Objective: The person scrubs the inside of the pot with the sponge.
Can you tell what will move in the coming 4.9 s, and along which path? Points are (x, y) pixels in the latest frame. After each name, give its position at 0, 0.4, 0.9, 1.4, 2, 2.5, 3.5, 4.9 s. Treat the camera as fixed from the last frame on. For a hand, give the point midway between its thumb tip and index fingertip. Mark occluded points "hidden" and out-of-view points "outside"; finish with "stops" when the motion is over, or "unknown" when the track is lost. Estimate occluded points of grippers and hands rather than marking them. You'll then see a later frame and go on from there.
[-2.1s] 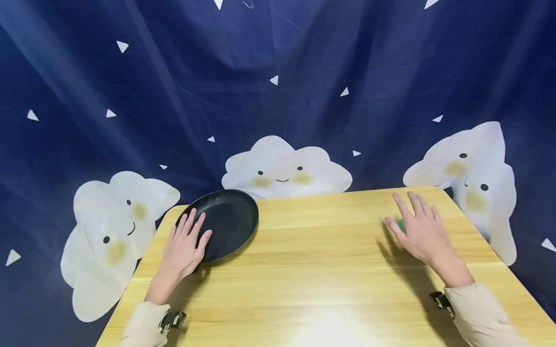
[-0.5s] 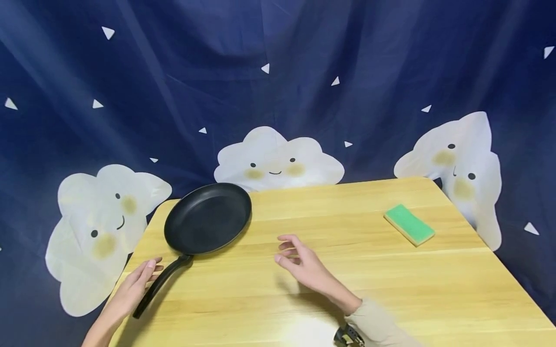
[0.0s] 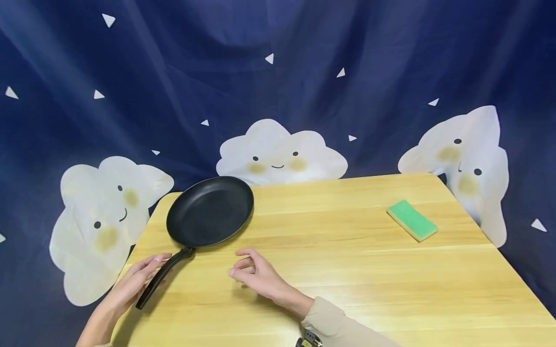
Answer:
black frying pan: (210, 213) (210, 213) (210, 213) (210, 212) (211, 213) (211, 213) (219, 215) (262, 211)
left hand: (164, 257) (168, 258) (170, 259) (172, 260) (175, 264) (182, 269) (205, 271) (266, 267)
right hand: (230, 264) (197, 277) (167, 292) (149, 294) (147, 295) (159, 300) (187, 304) (254, 300)

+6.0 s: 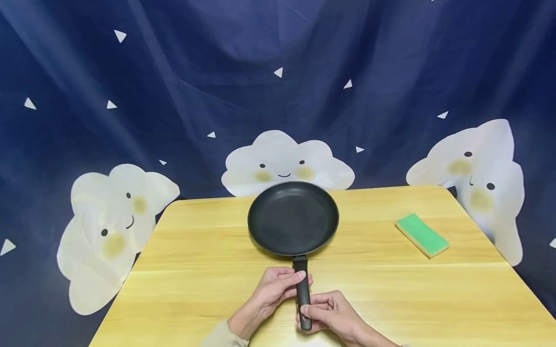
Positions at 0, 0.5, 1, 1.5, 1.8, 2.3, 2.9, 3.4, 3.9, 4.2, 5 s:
green and yellow sponge: (422, 235) (422, 235) (422, 235) (422, 235) (422, 235) (422, 235) (422, 235) (414, 231) (414, 230) (413, 230) (377, 221)
left hand: (304, 277) (311, 275) (313, 274) (314, 274) (315, 276) (316, 279) stops
right hand: (298, 313) (305, 310) (308, 310) (323, 303) (347, 275) (367, 241) (393, 225) (407, 230) (409, 230) (407, 230) (371, 219)

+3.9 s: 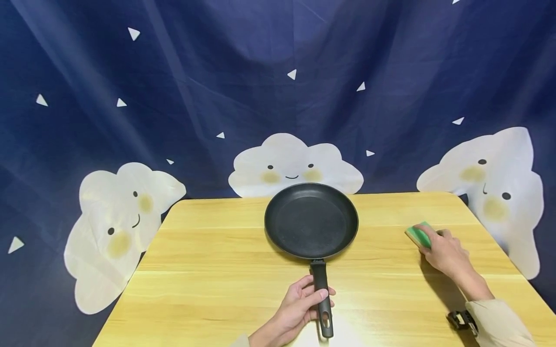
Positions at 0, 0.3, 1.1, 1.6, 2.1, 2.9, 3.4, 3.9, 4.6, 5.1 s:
green and yellow sponge: (426, 238) (425, 238) (389, 228) (361, 223) (341, 225) (329, 229) (328, 230) (325, 237) (311, 246) (295, 244)
right hand: (420, 238) (419, 237) (382, 225) (356, 223) (336, 225) (325, 232) (326, 234) (324, 241) (310, 251) (293, 246)

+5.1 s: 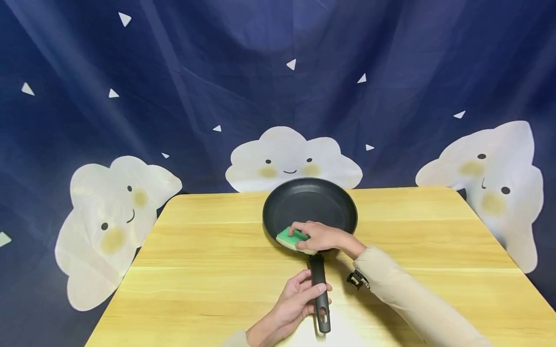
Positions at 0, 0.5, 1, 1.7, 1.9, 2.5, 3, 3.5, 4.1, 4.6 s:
green and yellow sponge: (295, 240) (289, 238) (284, 234) (278, 222) (278, 219) (281, 203) (287, 198) (296, 193) (312, 192) (320, 195)
right hand: (292, 242) (286, 240) (278, 236) (273, 222) (273, 218) (278, 205) (286, 200) (297, 197) (310, 194) (317, 196)

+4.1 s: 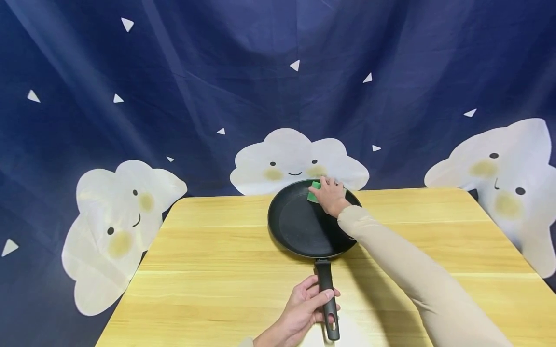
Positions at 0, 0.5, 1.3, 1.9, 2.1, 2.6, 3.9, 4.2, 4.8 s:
green and yellow sponge: (317, 194) (325, 197) (332, 210) (333, 228) (330, 234) (316, 242) (290, 222) (290, 216) (300, 204)
right hand: (316, 196) (323, 198) (329, 206) (327, 224) (323, 232) (312, 245) (286, 224) (287, 219) (298, 208)

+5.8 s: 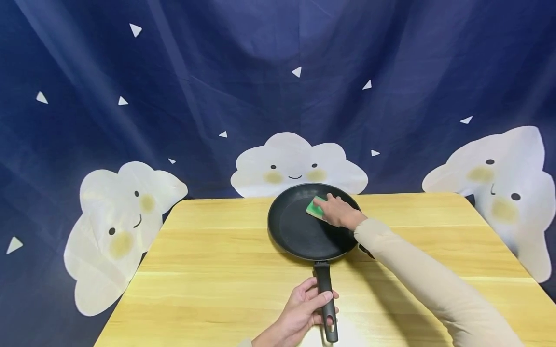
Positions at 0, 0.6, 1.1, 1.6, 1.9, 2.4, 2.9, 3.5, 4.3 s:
green and yellow sponge: (320, 210) (325, 221) (323, 233) (320, 246) (320, 249) (318, 250) (332, 240) (376, 215) (405, 224)
right hand: (318, 212) (324, 227) (323, 238) (322, 249) (321, 252) (317, 253) (329, 243) (372, 217) (400, 224)

